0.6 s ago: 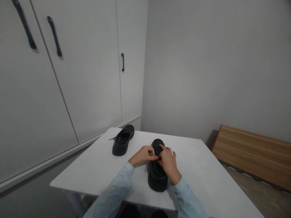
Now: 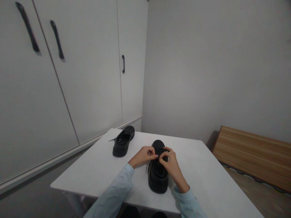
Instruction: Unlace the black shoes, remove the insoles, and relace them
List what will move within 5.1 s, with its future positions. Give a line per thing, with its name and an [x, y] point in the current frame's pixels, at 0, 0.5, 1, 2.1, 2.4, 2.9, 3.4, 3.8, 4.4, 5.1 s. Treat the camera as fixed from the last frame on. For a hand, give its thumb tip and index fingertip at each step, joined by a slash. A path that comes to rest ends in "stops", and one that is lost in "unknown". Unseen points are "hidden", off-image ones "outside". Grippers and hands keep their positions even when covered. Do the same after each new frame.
black shoelace: [159, 154] [160, 154] [157, 154] [161, 156] [159, 146] [159, 143] [157, 137] [158, 140] [162, 141] [163, 143]
left hand: [159, 156]/[154, 158] [160, 156]/[160, 156] [162, 157]/[164, 156] [163, 165]/[166, 166] [160, 141]/[163, 142] [158, 136]/[157, 133] [151, 135]/[146, 131] [155, 137]/[153, 135] [161, 142]/[159, 138] [163, 149]/[160, 149]
right hand: [161, 159]/[159, 159] [162, 155]/[163, 148] [157, 157]/[162, 144] [156, 157]/[161, 145] [156, 156]/[161, 144] [161, 149]/[163, 150] [165, 142]/[164, 143] [164, 142]/[163, 143] [162, 145]/[161, 145] [163, 145]/[163, 144]

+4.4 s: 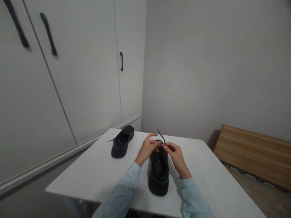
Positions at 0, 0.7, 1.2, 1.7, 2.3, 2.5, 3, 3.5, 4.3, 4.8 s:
black shoelace: [163, 142] [164, 144] [165, 146] [163, 148] [161, 152] [161, 152] [161, 154] [162, 155] [162, 152] [161, 151]
left hand: [161, 143]/[159, 138] [163, 151]/[160, 150] [160, 148]/[159, 149] [155, 138]/[157, 143] [152, 136]/[150, 142] [155, 139]/[152, 143] [160, 154]/[158, 153] [159, 154]/[157, 153] [159, 155]/[158, 153] [154, 149]/[157, 151]
right hand: [163, 146]/[162, 146] [163, 146]/[164, 145] [167, 144]/[166, 146] [170, 144]/[170, 147] [175, 147]/[174, 151] [174, 147]/[173, 150] [170, 147]/[171, 147] [165, 156]/[167, 157] [163, 154]/[159, 152] [164, 150]/[161, 155]

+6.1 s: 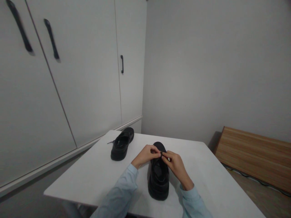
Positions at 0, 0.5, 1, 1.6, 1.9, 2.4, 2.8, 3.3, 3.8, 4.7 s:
black shoelace: [161, 154] [162, 155] [161, 157] [158, 159] [158, 158] [157, 159] [158, 160] [157, 160] [195, 156] [195, 156]
left hand: [162, 156]/[161, 155] [162, 155]/[160, 156] [161, 154]/[160, 155] [154, 155]/[154, 157] [156, 155]/[154, 157] [158, 154]/[154, 157] [155, 156]/[152, 158] [154, 158]/[151, 159] [150, 143]/[150, 147] [150, 148]/[151, 150]
right hand: [162, 156]/[159, 157] [162, 156]/[160, 157] [161, 156]/[162, 157] [165, 156]/[166, 157] [165, 156]/[166, 158] [164, 155]/[166, 160] [165, 158]/[167, 161] [165, 159]/[168, 163] [171, 148]/[170, 150] [152, 177]/[152, 179]

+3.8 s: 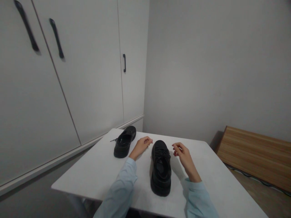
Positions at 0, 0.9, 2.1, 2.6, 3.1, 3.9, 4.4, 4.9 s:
black shoe: [161, 168] [161, 164] [187, 152] [200, 152] [195, 151] [196, 151] [198, 152] [198, 152]
left hand: [153, 140]/[152, 144] [153, 146]/[153, 148] [151, 149]/[152, 150] [151, 149]/[152, 151] [151, 149]/[152, 151] [129, 146]/[130, 139] [121, 152]/[126, 143] [125, 147]/[129, 142]
right hand: [174, 145]/[173, 147] [155, 173]/[155, 174] [187, 151]/[189, 152] [199, 155]/[200, 156] [200, 156]/[198, 155] [198, 155]/[198, 148] [176, 157]/[173, 156] [168, 160]/[164, 159]

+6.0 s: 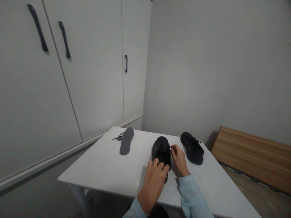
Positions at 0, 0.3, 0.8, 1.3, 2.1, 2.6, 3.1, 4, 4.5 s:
black shoe: [161, 157] [160, 158] [160, 160] [160, 160] [160, 160] [160, 161] [162, 161] [164, 162] [164, 162]
gray insole: [126, 141] [126, 141] [126, 141] [127, 140] [127, 141] [126, 139] [125, 137] [146, 160] [146, 160]
left hand: [166, 174]/[169, 170] [166, 173]/[168, 167] [156, 161]/[158, 154] [126, 155]/[130, 148] [129, 152]/[132, 152] unknown
right hand: [172, 148]/[170, 149] [169, 148]/[167, 144] [166, 152]/[165, 144] [166, 153]/[165, 145] [166, 153]/[165, 145] [171, 154]/[169, 147] [173, 153]/[171, 147] stops

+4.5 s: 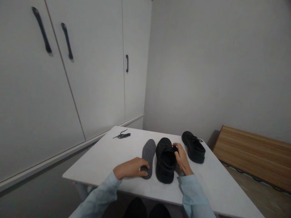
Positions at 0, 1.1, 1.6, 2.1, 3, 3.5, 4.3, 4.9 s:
black shoelace: [122, 135] [124, 135] [126, 135] [139, 132] [142, 142] [140, 140] [138, 144] [138, 144]
left hand: [146, 174]/[151, 170] [123, 137]/[127, 134] [124, 137]/[126, 136] [137, 135]/[138, 132] [145, 145]/[143, 145] [147, 142]/[149, 142] [151, 148]/[154, 141] [151, 149]/[154, 142]

